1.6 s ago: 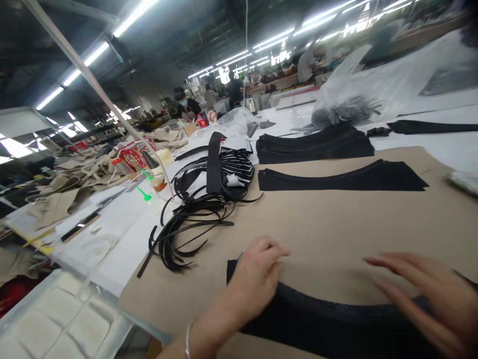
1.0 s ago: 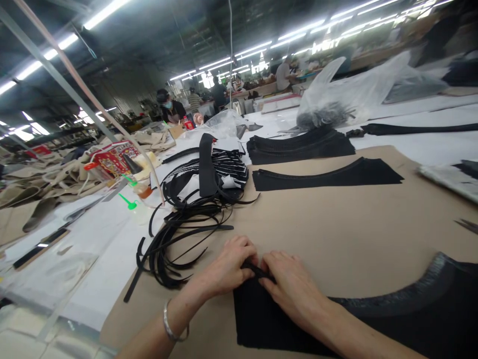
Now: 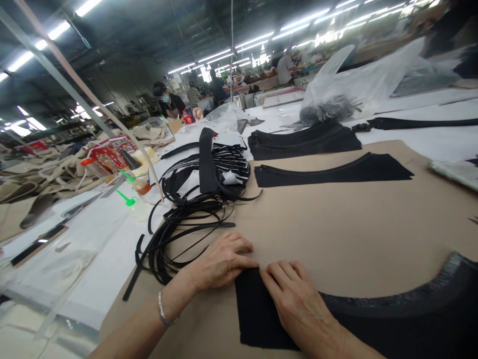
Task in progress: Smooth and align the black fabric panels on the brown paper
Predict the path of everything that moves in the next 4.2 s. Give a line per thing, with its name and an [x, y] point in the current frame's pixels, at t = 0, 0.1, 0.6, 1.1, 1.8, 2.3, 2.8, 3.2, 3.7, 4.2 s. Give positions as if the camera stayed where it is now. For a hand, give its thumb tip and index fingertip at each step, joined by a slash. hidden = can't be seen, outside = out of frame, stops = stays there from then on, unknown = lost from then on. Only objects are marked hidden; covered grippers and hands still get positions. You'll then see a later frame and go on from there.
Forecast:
black curved fabric panel: [366, 327] [365, 327] [364, 325] [362, 325] [357, 322] [358, 323] [356, 324] [357, 326] [360, 326] [371, 331]
left hand: [243, 266]/[259, 268] [242, 265]/[258, 267] [236, 261]/[255, 266] [232, 255]/[248, 258] [227, 277]/[250, 272] [227, 279]/[250, 271] [224, 280]/[249, 271] [223, 281]/[249, 273] [224, 281]/[249, 273] [247, 271]/[251, 272]
right hand: [277, 286]/[260, 276] [277, 286]/[260, 275] [278, 286]/[258, 270] [276, 286]/[257, 270] [269, 279]/[250, 266] [267, 288]/[249, 266] unknown

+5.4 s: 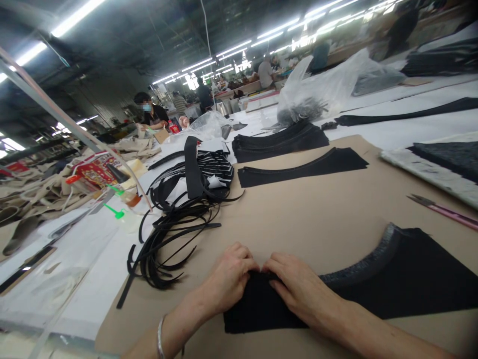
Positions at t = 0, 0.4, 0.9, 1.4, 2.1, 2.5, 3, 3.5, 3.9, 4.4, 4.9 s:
black curved fabric panel: [329, 299] [328, 299] [327, 298] [326, 298] [329, 298] [329, 296] [335, 298] [335, 299] [334, 300] [339, 301] [338, 301]
left hand: [244, 272]/[261, 276] [249, 271]/[259, 279] [251, 281]/[261, 280] [242, 288]/[259, 271] [244, 282]/[259, 274] [262, 282]/[271, 271] [274, 288]/[286, 282] [275, 289]/[287, 286] [277, 284]/[291, 291] [282, 302]/[296, 285] [284, 314]/[294, 287]
right hand: [278, 282]/[263, 280] [278, 281]/[266, 283] [280, 284]/[264, 285] [279, 287]/[263, 281] [277, 289]/[266, 285] [290, 288]/[281, 272] [301, 285]/[292, 283] [305, 288]/[300, 287] [308, 287]/[301, 294] [311, 290]/[305, 300] [315, 298]/[301, 297]

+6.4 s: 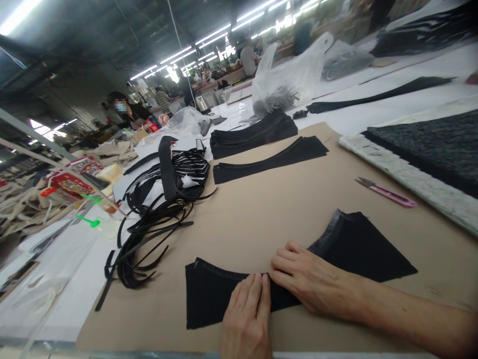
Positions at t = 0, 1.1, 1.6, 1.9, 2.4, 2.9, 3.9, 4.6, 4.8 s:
black curved fabric panel: [284, 287] [281, 298] [286, 301] [289, 311] [288, 311] [289, 317] stops
left hand: [256, 307]/[269, 279] [270, 288]/[289, 287] [264, 318]/[280, 290] [270, 301]/[278, 283] [285, 320]/[300, 296] [302, 302]/[320, 286] [325, 298]/[336, 281] [333, 322]/[355, 300] [341, 311]/[354, 287]
right hand: [284, 280]/[284, 289] [301, 284]/[297, 288] [306, 287]/[301, 290] [310, 297]/[302, 288] [323, 300]/[318, 306] [341, 306]/[331, 292] [355, 302]/[344, 281] [378, 291]/[376, 295] [377, 293]/[368, 282]

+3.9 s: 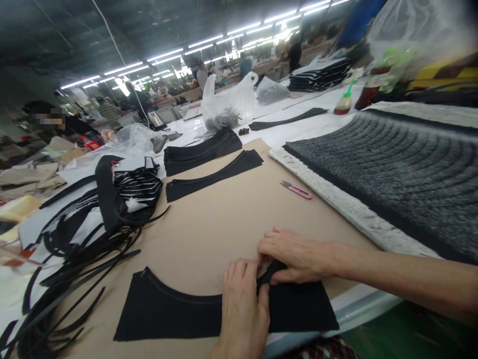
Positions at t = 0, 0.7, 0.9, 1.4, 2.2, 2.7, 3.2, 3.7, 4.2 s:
black curved fabric panel: [228, 314] [226, 316] [224, 317] [226, 314] [230, 305] [230, 303] [230, 305] [230, 310] [227, 319]
left hand: [257, 288]/[264, 270] [264, 306]/[276, 281] [267, 294]/[273, 271] [274, 280]/[290, 274] [274, 286]/[289, 260] [271, 285]/[285, 259] [275, 286]/[289, 260] [278, 288]/[291, 260] [273, 295]/[283, 269]
right hand: [275, 283]/[267, 268] [287, 268]/[287, 272] [287, 270]/[282, 263] [291, 266]/[290, 263] [303, 260]/[296, 263] [303, 259]/[294, 261] [315, 258]/[297, 258] [318, 260]/[293, 256] [318, 264]/[290, 255]

